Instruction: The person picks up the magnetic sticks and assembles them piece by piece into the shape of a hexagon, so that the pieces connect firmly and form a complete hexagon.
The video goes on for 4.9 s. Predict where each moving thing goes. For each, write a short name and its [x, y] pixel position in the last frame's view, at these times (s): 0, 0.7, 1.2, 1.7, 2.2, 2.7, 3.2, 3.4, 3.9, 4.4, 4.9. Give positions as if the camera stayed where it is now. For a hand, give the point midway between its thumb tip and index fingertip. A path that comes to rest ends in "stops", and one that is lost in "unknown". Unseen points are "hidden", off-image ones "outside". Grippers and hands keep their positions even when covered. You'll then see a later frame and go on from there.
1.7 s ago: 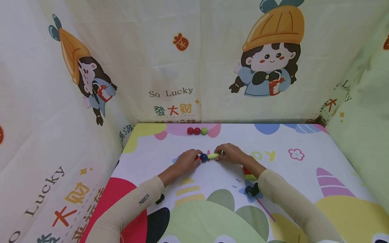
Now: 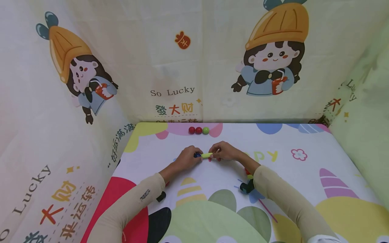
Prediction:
green magnetic ball: [206, 130] [206, 130] [205, 131] [211, 138] [216, 152] stops
left hand: [203, 158] [202, 158] [201, 158] [201, 158] [201, 158] [201, 157] [201, 158] [201, 158] [211, 157] stops
right hand: [210, 156] [206, 129] [205, 132] [210, 140] [215, 154] [213, 156] [215, 156] [215, 157] [218, 157] [220, 157] [243, 161]

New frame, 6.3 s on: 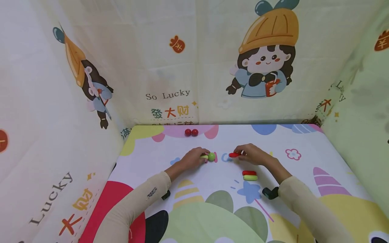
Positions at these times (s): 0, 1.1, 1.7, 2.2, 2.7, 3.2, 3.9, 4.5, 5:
green magnetic ball: [211, 157] [209, 156] [208, 154] [206, 154] [203, 154] [201, 154] [195, 152] stops
red magnetic stick: [235, 155] [219, 155] [216, 154] [214, 154] [210, 155] [209, 153] [204, 151] stops
left hand: [209, 158] [207, 157] [205, 156] [206, 155] [207, 156] [205, 155] [200, 154] stops
right hand: [236, 159] [220, 157] [219, 157] [217, 157] [211, 157] [211, 155] [205, 143] [195, 133] [194, 132]

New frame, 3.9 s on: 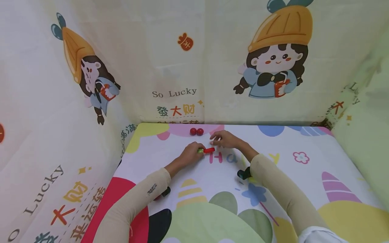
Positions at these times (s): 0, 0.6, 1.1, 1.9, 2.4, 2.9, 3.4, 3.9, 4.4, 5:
red magnetic ball: [200, 132] [200, 132] [200, 131] [204, 133] [217, 140] [221, 150] [219, 152] [219, 152] stops
right hand: [210, 143] [201, 132] [199, 132] [204, 133] [217, 142] [220, 152] [217, 154] [217, 155] [216, 155] [231, 162]

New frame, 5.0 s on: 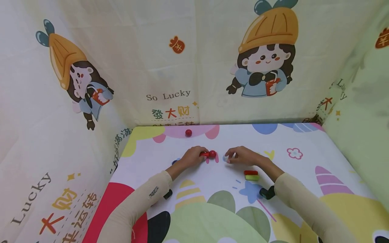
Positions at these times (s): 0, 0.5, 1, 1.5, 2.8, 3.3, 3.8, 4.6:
red magnetic stick: [250, 173] [250, 173] [249, 171] [236, 160] [221, 153] stops
left hand: [207, 156] [207, 157] [207, 157] [207, 157] [207, 157] [201, 154] [182, 158] [171, 170]
right hand: [227, 161] [249, 170] [251, 175] [238, 164] [221, 156] stops

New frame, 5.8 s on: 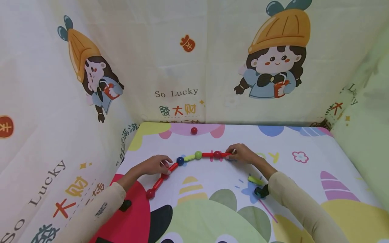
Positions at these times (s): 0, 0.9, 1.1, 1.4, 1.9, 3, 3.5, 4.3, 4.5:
left hand: [170, 170] [167, 179] [168, 180] [170, 179] [175, 180] [179, 186] [180, 188] [180, 172] [184, 160]

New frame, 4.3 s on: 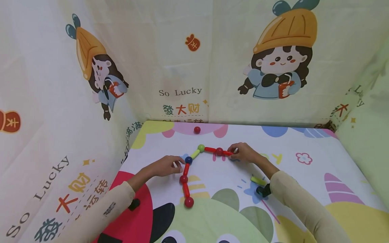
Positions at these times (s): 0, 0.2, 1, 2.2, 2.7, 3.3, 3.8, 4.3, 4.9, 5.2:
chain of magnetic sticks and balls: [188, 160] [189, 160] [187, 160] [182, 163] [181, 163] [172, 166] stops
lime green magnetic stick: [195, 154] [195, 153] hidden hidden hidden hidden hidden [171, 162] hidden hidden
red magnetic ball: [219, 152] [218, 151] [214, 146] [208, 144] [208, 144] [196, 144] [191, 145] [191, 145] [194, 146] [195, 147]
red magnetic stick: [227, 153] [227, 152] [224, 147] [216, 145] [216, 146] [204, 144] [200, 146] [200, 146] [202, 147] [204, 149]
red magnetic ball: [197, 130] [197, 130] [197, 130] [197, 130] [197, 130] [197, 130] [197, 129] [202, 129] [211, 145] [213, 150]
left hand: [183, 170] [187, 159] [211, 148] [211, 147] [210, 148] [199, 147] [195, 148] [195, 148] [197, 149] [198, 151]
right hand: [229, 156] [228, 154] [224, 149] [217, 146] [215, 133] [207, 129] [197, 130] [200, 133] [209, 146] [212, 151]

